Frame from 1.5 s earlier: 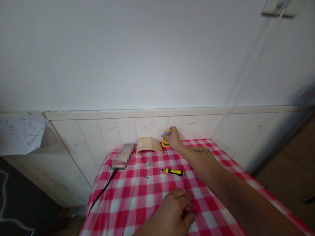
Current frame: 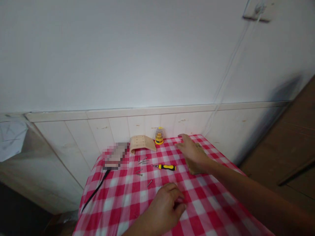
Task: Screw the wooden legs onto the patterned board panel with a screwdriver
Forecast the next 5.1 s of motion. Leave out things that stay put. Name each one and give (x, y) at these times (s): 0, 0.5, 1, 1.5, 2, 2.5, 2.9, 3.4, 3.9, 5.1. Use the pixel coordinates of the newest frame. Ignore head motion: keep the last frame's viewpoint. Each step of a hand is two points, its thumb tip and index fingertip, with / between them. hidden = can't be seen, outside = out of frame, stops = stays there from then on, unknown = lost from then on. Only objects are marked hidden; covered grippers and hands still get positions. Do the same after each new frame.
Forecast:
brown patterned board panel: (196, 161) (196, 161) (196, 161) (196, 161) (196, 161) (196, 161) (196, 161) (196, 161) (197, 156) (185, 200)
yellow and black screwdriver: (165, 167) (165, 167) (165, 167) (165, 167) (165, 167) (165, 167) (165, 167) (165, 157) (168, 159) (168, 159)
left hand: (181, 205)/(184, 206) (182, 206)/(185, 207) (187, 208)/(186, 212) (188, 213)/(185, 212) (179, 196)/(174, 199) (177, 197)/(172, 202) (176, 196)/(172, 202) (173, 188)/(170, 195) (148, 181)/(147, 177) (148, 166)/(149, 167)
right hand: (178, 143)/(177, 136) (200, 161)/(198, 160) (199, 160)/(198, 159) (198, 160)/(199, 159) (200, 160)/(199, 160) (198, 161)/(198, 160) (181, 166)/(178, 163) (171, 158)/(169, 159) (186, 161)/(192, 150) (199, 224)/(181, 181)

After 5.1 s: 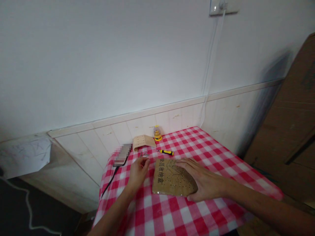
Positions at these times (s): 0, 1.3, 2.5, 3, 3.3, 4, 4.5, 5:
brown patterned board panel: (174, 178) (175, 200) (169, 184) (169, 187) (168, 183) stops
left hand: (148, 159)/(150, 160) (149, 216)/(146, 206) unknown
right hand: (190, 196)/(174, 166) (203, 199)/(198, 185) (186, 172)/(185, 170) (187, 174)/(186, 170) stops

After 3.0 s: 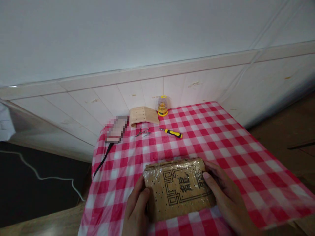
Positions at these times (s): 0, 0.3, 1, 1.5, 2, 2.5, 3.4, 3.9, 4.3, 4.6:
brown patterned board panel: (179, 189) (178, 187) (177, 186) (177, 186) (177, 186) (177, 185) (177, 183) stops

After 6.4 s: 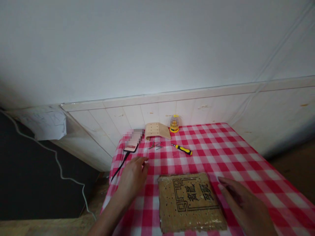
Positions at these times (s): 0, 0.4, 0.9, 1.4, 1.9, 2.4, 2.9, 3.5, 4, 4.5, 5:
small metal screw: hidden hidden hidden hidden hidden hidden hidden hidden (173, 157) (192, 172) (210, 164)
left hand: (146, 162)/(148, 160) (150, 145)/(152, 147) (157, 145)/(159, 146) (148, 144)/(152, 144) (147, 147)/(149, 149) (146, 148)/(148, 149) (152, 146)/(154, 148) (151, 144)/(154, 144) (172, 156)/(171, 157) (190, 173)/(187, 170) (157, 143)/(157, 145)
right hand: (222, 184)/(218, 180) (221, 183)/(217, 182) (220, 184)/(215, 182) (219, 185)/(215, 183) (221, 183)/(215, 182) (221, 183)/(215, 183) (221, 184)/(215, 183) (220, 185)/(214, 183) (235, 184)/(230, 179) (196, 175)/(191, 173) (212, 166)/(209, 167)

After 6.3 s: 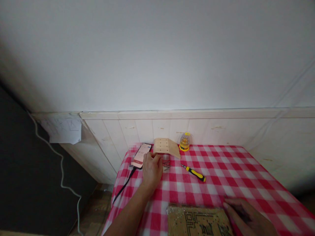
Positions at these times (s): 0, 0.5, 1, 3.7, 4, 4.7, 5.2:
brown patterned board panel: (198, 224) (198, 224) (198, 224) (198, 224) (205, 228) outside outside
narrow curved wooden leg: hidden hidden hidden hidden (182, 209) outside outside
small metal screw: hidden hidden hidden hidden hidden (222, 202) (228, 207)

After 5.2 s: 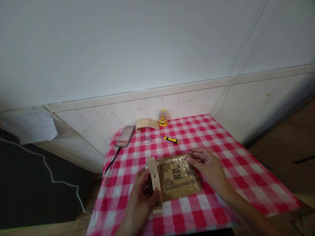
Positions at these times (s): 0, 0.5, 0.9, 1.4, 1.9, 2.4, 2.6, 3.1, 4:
brown patterned board panel: (175, 177) (173, 145) (173, 143) (173, 148) stops
narrow curved wooden leg: (156, 183) (148, 147) (154, 143) (153, 153) (153, 153) (154, 153) (154, 152) stops
small metal screw: (188, 151) (201, 128) (194, 125) (192, 128) stops
left hand: (159, 192)/(155, 169) (157, 160)/(158, 146) (161, 150)/(161, 137) (159, 159)/(161, 142) (157, 155)/(160, 140) (158, 154)/(161, 142) (159, 154)/(160, 141) (161, 153)/(159, 143) (160, 151)/(157, 143)
right hand: (187, 156)/(191, 151) (195, 132)/(199, 127) (189, 127)/(194, 124) (188, 133)/(192, 128) stops

